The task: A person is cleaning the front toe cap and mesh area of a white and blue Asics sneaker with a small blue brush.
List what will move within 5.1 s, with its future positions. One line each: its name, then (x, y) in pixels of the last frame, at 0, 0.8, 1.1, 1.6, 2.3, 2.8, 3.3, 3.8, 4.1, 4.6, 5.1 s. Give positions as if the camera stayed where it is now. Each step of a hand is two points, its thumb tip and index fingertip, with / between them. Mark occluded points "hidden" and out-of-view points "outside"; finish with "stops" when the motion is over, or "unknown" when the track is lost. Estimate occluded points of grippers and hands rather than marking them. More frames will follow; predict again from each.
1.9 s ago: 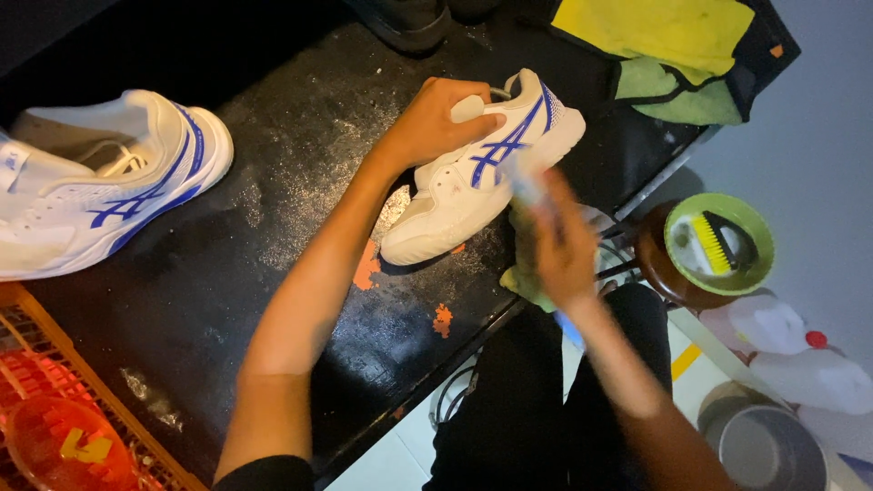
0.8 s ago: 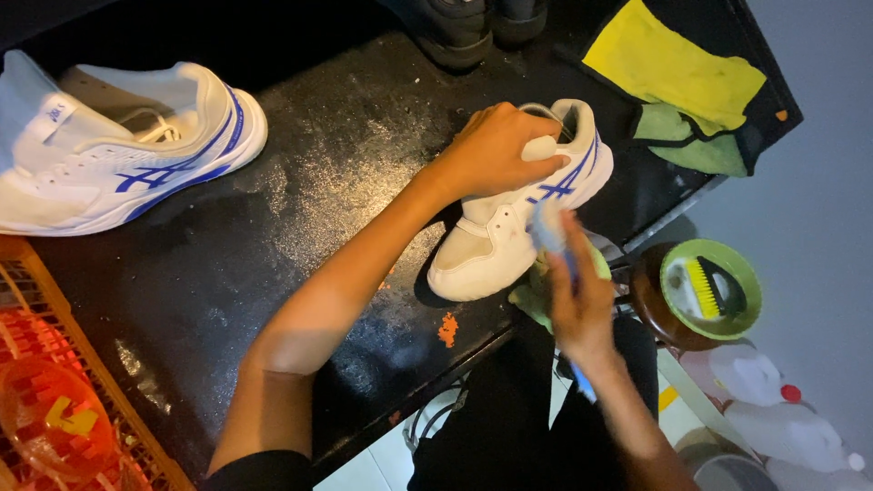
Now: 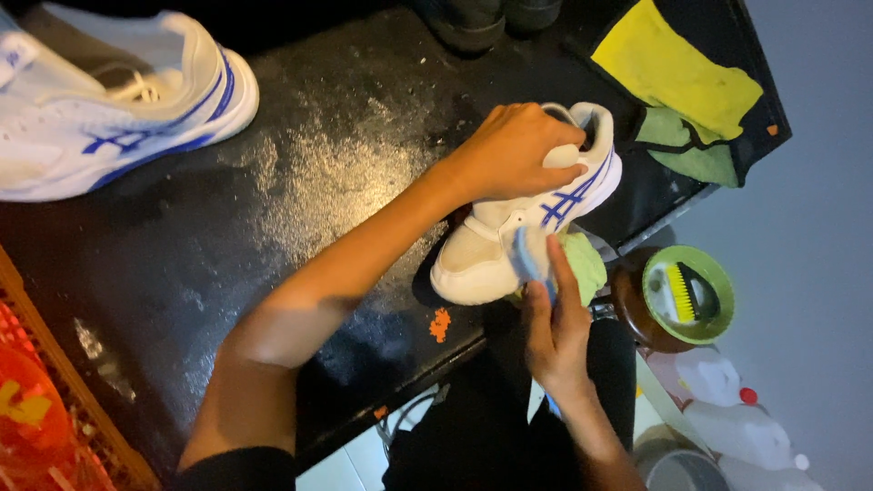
white and blue Asics sneaker: (528, 210) (532, 212) (534, 218) (539, 215) (542, 211) (544, 207) stops
small blue brush: (543, 311) (556, 333) (547, 322) (550, 345) (566, 292) (526, 346) (558, 311) (521, 340) (518, 342) (555, 309) (568, 323)
left hand: (581, 159)/(572, 153) (581, 167)/(562, 156) (589, 178)/(577, 165) (594, 180)/(581, 167) (595, 166)/(567, 158) (592, 163)/(569, 153) (596, 163)/(573, 153) (596, 164)/(571, 154) (598, 165)/(572, 154) (602, 167)/(575, 156) (596, 161)/(573, 151)
right hand: (533, 281)/(552, 232) (545, 314)/(560, 266) (542, 297)/(560, 255) (550, 316)/(566, 279) (563, 266)/(582, 226) (528, 325)/(544, 291) (550, 301)/(571, 270) (520, 323)/(537, 289) (526, 320)/(543, 288) (548, 291)/(566, 257) (554, 305)/(569, 267)

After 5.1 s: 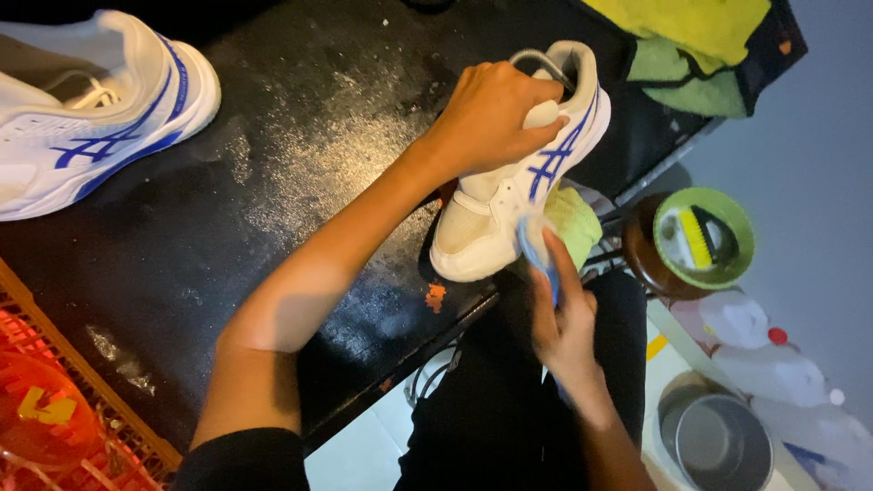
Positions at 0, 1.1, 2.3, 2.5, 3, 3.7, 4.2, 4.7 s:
white and blue Asics sneaker: (518, 172) (519, 100) (506, 104) (504, 106) (498, 103) (505, 101) (500, 102) (506, 114)
small blue brush: (550, 297) (614, 330) (506, 270) (490, 303) (506, 309) (527, 290) (539, 290) (518, 268)
left hand: (566, 124)/(541, 117) (567, 61)/(555, 55) (518, 111)/(534, 28) (518, 110)/(534, 33) (520, 94)/(520, 25) (525, 96)/(525, 30) (527, 115)/(522, 17) (526, 129)/(532, 42)
right hand: (534, 280)/(547, 239) (606, 300)/(634, 262) (523, 212)/(547, 178) (509, 245)/(537, 207) (518, 263)/(550, 224) (536, 244)/(562, 211) (531, 243)/(548, 202) (518, 234)/(539, 192)

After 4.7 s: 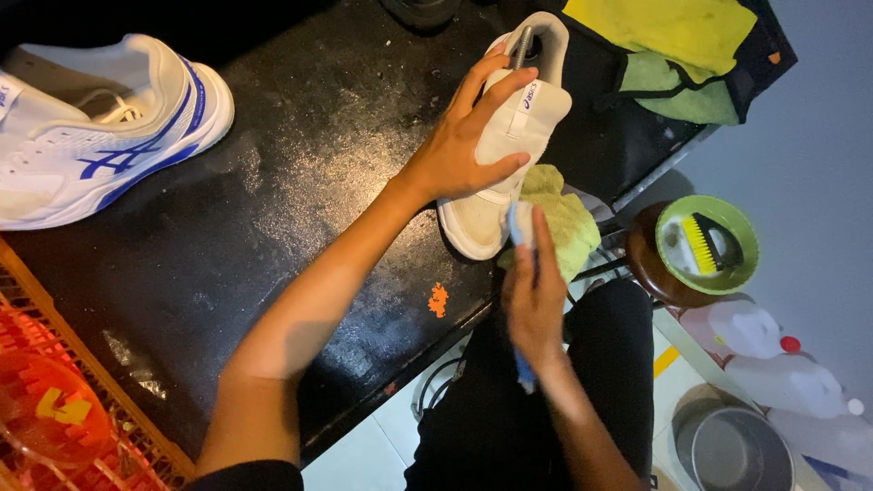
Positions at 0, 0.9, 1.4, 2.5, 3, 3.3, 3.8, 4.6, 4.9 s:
white and blue Asics sneaker: (507, 142) (503, 148) (506, 146) (512, 147) (506, 153) (508, 147) (517, 148) (522, 151) (525, 150)
small blue brush: (524, 286) (517, 289) (503, 297) (522, 265) (511, 272) (512, 264) (503, 286) (520, 297) (519, 305)
left hand: (527, 155)/(530, 77) (517, 160)/(532, 89) (520, 156)/(538, 90) (523, 158)/(543, 93) (519, 165)/(541, 101) (523, 160)/(543, 95) (526, 164)/(551, 100) (535, 160)/(557, 97) (536, 159)/(558, 95)
right hand: (523, 254)/(542, 213) (504, 255)/(515, 221) (489, 266)/(495, 233) (499, 248)/(505, 214) (485, 259)/(487, 221) (493, 254)/(492, 218) (484, 270)/(486, 231) (500, 271)/(507, 236) (504, 268)/(514, 233)

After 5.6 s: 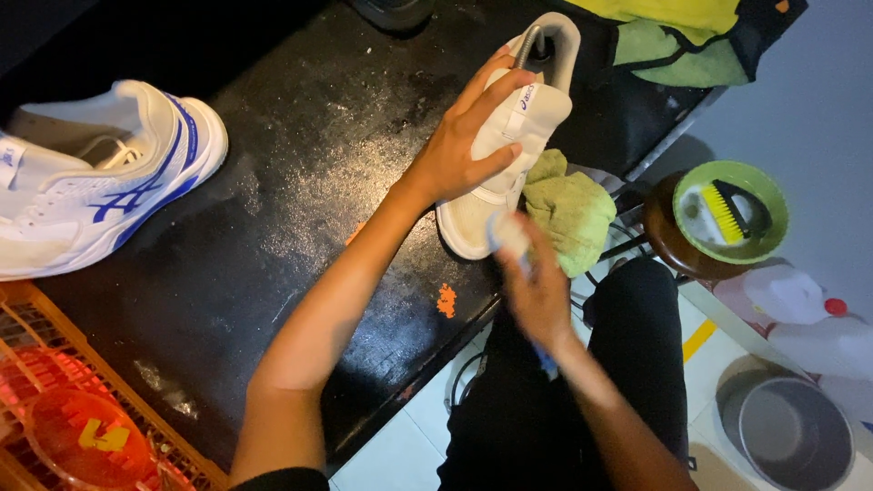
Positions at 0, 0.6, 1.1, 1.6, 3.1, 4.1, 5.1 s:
white and blue Asics sneaker: (506, 139) (509, 145) (501, 149) (499, 151) (505, 151) (503, 146) (475, 143)
small blue brush: (528, 289) (523, 299) (533, 290) (512, 307) (534, 290) (508, 310) (523, 291)
left hand: (518, 149)/(531, 82) (536, 150)/(538, 77) (530, 137)/(526, 90) (523, 133)/(526, 93) (525, 135)/(530, 95) (522, 130)/(524, 91) (501, 126)/(467, 95)
right hand: (506, 253)/(517, 216) (497, 267)/(511, 225) (512, 245)/(514, 280) (497, 264)/(500, 292) (511, 248)/(509, 276) (494, 260)/(498, 292) (525, 237)/(515, 281)

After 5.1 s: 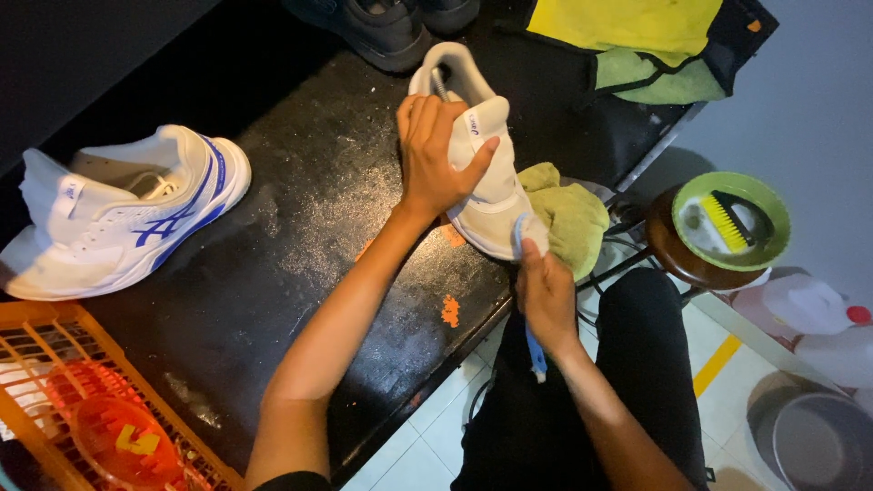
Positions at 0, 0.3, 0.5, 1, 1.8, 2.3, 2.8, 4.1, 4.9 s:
white and blue Asics sneaker: (477, 157) (454, 162) (456, 165) (461, 161) (463, 149) (468, 147) (463, 150) (451, 168) (437, 166)
small blue brush: (532, 293) (516, 288) (507, 308) (689, 305) (712, 248) (716, 241) (722, 247) (539, 269) (526, 288)
left hand: (499, 140)/(468, 116) (480, 150)/(438, 128) (478, 157)/(441, 132) (469, 163)/(441, 128) (461, 152)/(436, 120) (464, 148)/(441, 118) (462, 150)/(439, 117) (460, 174)/(436, 136) (449, 171)/(430, 135)
right hand: (530, 242)/(524, 284) (518, 239)/(505, 281) (497, 261)/(494, 302) (678, 265)/(678, 270) (700, 251)/(708, 226) (696, 226)/(706, 230) (722, 219)/(727, 215) (518, 250)/(529, 214) (530, 240)/(516, 278)

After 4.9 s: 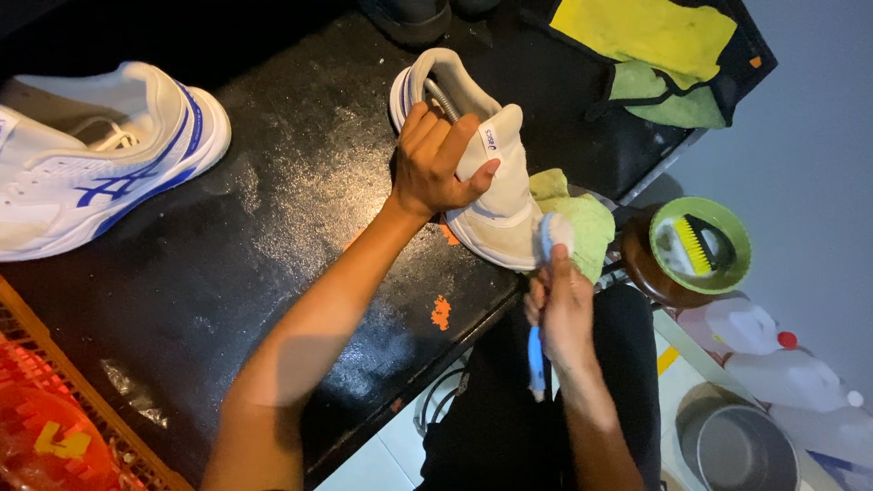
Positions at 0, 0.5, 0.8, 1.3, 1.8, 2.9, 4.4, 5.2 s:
white and blue Asics sneaker: (480, 164) (481, 164) (483, 162) (484, 159) (484, 159) (476, 185) stops
small blue brush: (546, 300) (551, 303) (541, 307) (545, 298) (536, 289) (574, 286) (568, 292) (552, 306)
left hand: (497, 172)/(475, 128) (501, 171)/(478, 132) (507, 165)/(482, 134) (506, 163)/(482, 135) (509, 156)/(477, 133) (518, 136)/(482, 125) stops
right hand: (555, 252)/(536, 289) (550, 250)/(539, 295) (537, 256)/(529, 297) (545, 266)/(524, 289) (531, 256)/(521, 294) (568, 245)/(548, 267) (563, 249)/(543, 260) (552, 252)/(536, 293)

